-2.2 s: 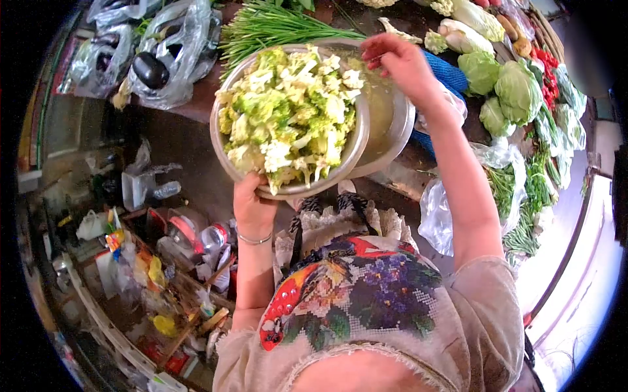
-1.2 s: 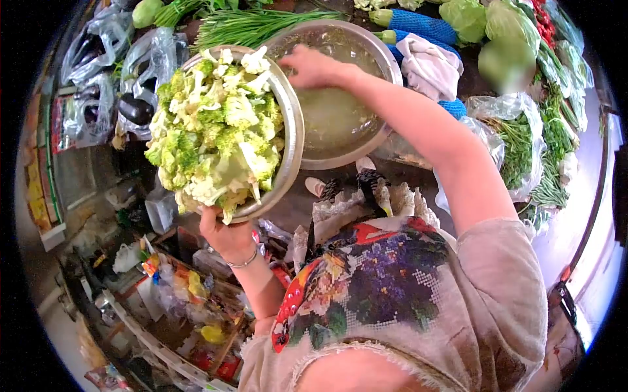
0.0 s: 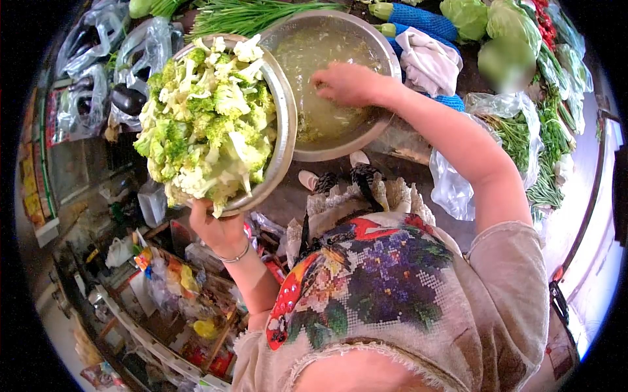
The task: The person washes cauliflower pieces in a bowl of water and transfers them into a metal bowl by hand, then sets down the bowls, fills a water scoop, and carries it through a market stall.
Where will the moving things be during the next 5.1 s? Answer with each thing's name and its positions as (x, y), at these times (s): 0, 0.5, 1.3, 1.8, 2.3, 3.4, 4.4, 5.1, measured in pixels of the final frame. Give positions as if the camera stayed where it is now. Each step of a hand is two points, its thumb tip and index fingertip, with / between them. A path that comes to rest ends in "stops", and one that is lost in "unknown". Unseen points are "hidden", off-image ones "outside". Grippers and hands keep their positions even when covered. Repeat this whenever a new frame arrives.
domed metal pot lid: (222, 125) (221, 128) (232, 122) (268, 111) (280, 105) (221, 147) (127, 244) (124, 243)
stainless steel basin: (327, 85) (327, 85) (327, 85) (327, 85) (327, 85) (347, 62) (167, 203) (137, 183)
pile of cauliflower pieces: (206, 122) (206, 124) (223, 119) (265, 105) (276, 100) (219, 139) (124, 244) (123, 244)
left hand: (199, 200)/(199, 172) (199, 202)/(198, 174) (210, 194)/(212, 171) (253, 170)/(252, 144) (265, 165)/(263, 138) (233, 204)/(225, 197) (141, 275)/(137, 264) (136, 259)/(135, 256)
right hand: (324, 94)/(319, 82) (317, 111)/(309, 108) (332, 64)/(312, 58) (269, 48)/(222, 49) (277, 58)/(224, 34) (390, 97)/(389, 90) (179, 199)/(182, 192) (140, 169)/(144, 167)

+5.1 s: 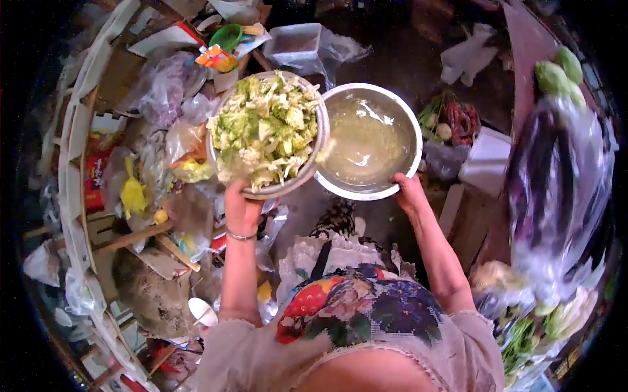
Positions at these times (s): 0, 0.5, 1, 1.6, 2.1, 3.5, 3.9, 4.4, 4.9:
domed metal pot lid: (268, 135) (273, 144) (283, 154) (292, 168) (294, 171) (297, 176) (295, 178) (291, 184) (285, 197)
stainless steel basin: (365, 141) (385, 125) (402, 115) (381, 103) (370, 101) (402, 88) (436, 126) (390, 110) (311, 147)
pile of cauliflower pieces: (265, 130) (267, 142) (277, 150) (285, 166) (288, 167) (292, 173) (289, 175) (285, 180) (277, 193)
left hand: (246, 183)/(248, 170) (248, 189)/(254, 172) (265, 193)/(269, 179) (281, 206)/(279, 194) (285, 204)/(285, 195) (288, 208)/(289, 202) (288, 213)/(286, 203) (298, 216)/(293, 211) (301, 228)/(298, 229)
right hand: (395, 178)/(392, 171) (404, 166)/(404, 161) (421, 149)/(421, 147) (405, 117)/(404, 117) (394, 114)/(394, 113) (431, 104)/(433, 100) (468, 135)/(469, 132) (420, 120)/(422, 117) (347, 142)/(344, 139)

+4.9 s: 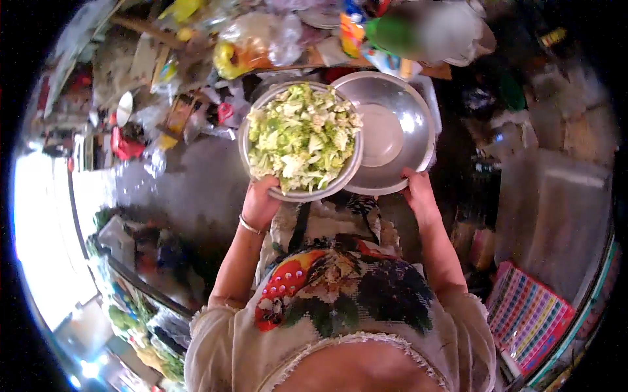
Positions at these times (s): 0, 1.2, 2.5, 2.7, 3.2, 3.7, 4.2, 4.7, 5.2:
domed metal pot lid: (301, 141) (256, 165) (181, 216) (183, 211) (187, 188) (193, 184) (259, 169) (400, 151) (390, 119)
stainless steel basin: (378, 133) (291, 169) (213, 123) (204, 89) (202, 53) stops
pile of cauliflower pieces: (302, 136) (310, 159) (223, 118) (215, 85) (208, 50) stops
left hand: (279, 185)/(275, 184) (268, 226)/(225, 209) (181, 248)/(183, 241) (180, 240)/(182, 235) (184, 216)/(188, 211) (188, 210)/(187, 205) (228, 200)/(222, 186) (309, 244)/(300, 237) (323, 237)/(315, 224)
right hand: (405, 170)/(404, 163) (347, 170)/(346, 157) (256, 127)/(256, 123) (242, 93)/(243, 95) (225, 60)/(227, 60) (231, 128)/(235, 133) (295, 175)/(298, 176) (416, 166)/(418, 170) (408, 130)/(408, 136)

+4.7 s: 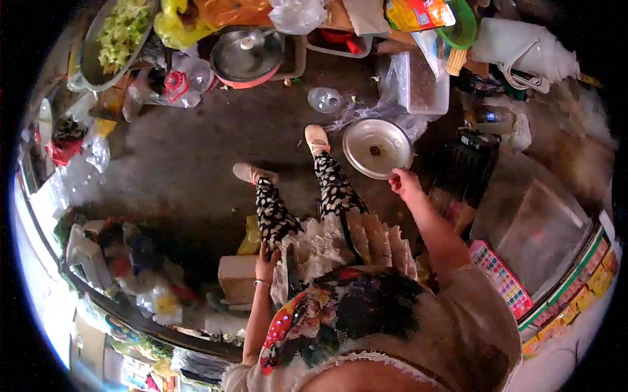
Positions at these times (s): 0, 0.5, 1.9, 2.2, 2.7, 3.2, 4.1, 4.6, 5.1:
domed metal pot lid: (377, 149) (367, 106) (242, 53) stops
red plastic water scoop: (339, 38) (339, 38) (335, 28) (335, 29) (344, 54) (207, 221) (246, 266) (518, 197) (560, 171)
left hand: (277, 253)/(265, 242) (291, 246)/(280, 231) (273, 227)/(260, 208) (272, 226)/(260, 209) (279, 230)/(268, 220) (308, 246)/(331, 234) (321, 329)/(325, 320) (498, 269)/(497, 259) (552, 219)/(548, 204)
right hand: (393, 168)/(394, 171) (388, 123)/(386, 129) (357, 52)/(365, 49) (353, 47)/(360, 50) (376, 87)/(378, 93) (347, 267)/(340, 241) (445, 260)/(444, 248) (499, 233)/(498, 227) (550, 187)/(549, 182)

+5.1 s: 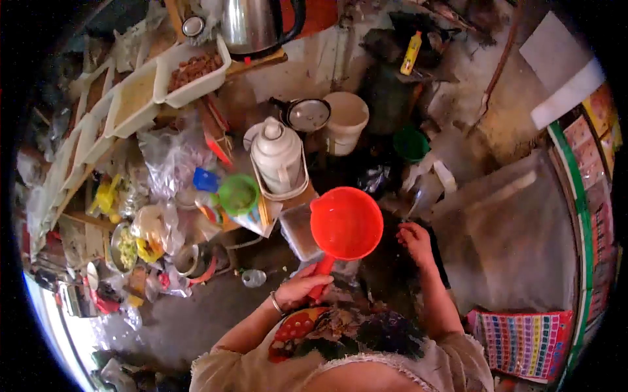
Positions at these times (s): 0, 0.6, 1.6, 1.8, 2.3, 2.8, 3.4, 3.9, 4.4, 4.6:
red plastic water scoop: (346, 223) (348, 120) (363, 24) (363, 26) (363, 30) (361, 44) (350, 137) (344, 133) (335, 101) (338, 85)
left hand: (331, 278)/(335, 267) (353, 157)/(354, 160) (368, 36)/(372, 40) (368, 39)/(370, 42) (366, 41)/(369, 44) (366, 65)/(368, 68) (360, 146)/(355, 140) (346, 143)/(344, 131) (350, 124)/(340, 117) (352, 104)/(348, 104)
right hand: (402, 232)/(400, 227) (390, 68)/(391, 68) (359, 4)/(360, 5) outside (360, 8)/(359, 6) (375, 6)/(372, 8) (355, 140)/(351, 142) (339, 146)/(338, 142) (377, 124)/(373, 126) (379, 125)/(379, 119)

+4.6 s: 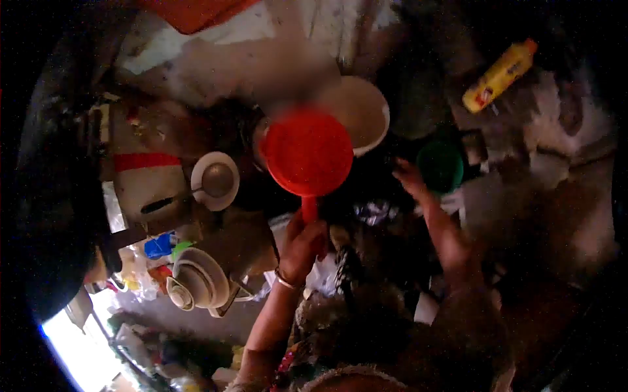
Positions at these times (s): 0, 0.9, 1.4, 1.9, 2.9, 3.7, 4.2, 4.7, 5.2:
red plastic water scoop: (308, 152) outside outside outside (378, 105) (308, 380) outside outside outside
left hand: (322, 224)/(318, 207) (409, 39)/(416, 50) (408, 46)/(411, 56) (404, 49)/(412, 62) (397, 198)/(401, 187) (318, 385)/(316, 382) outside outside outside
right hand: (392, 173)/(397, 156) outside outside outside (403, 98)/(399, 92) (348, 299)/(352, 295) (289, 355)/(295, 353) (268, 331)/(271, 326) (227, 329)/(229, 325)

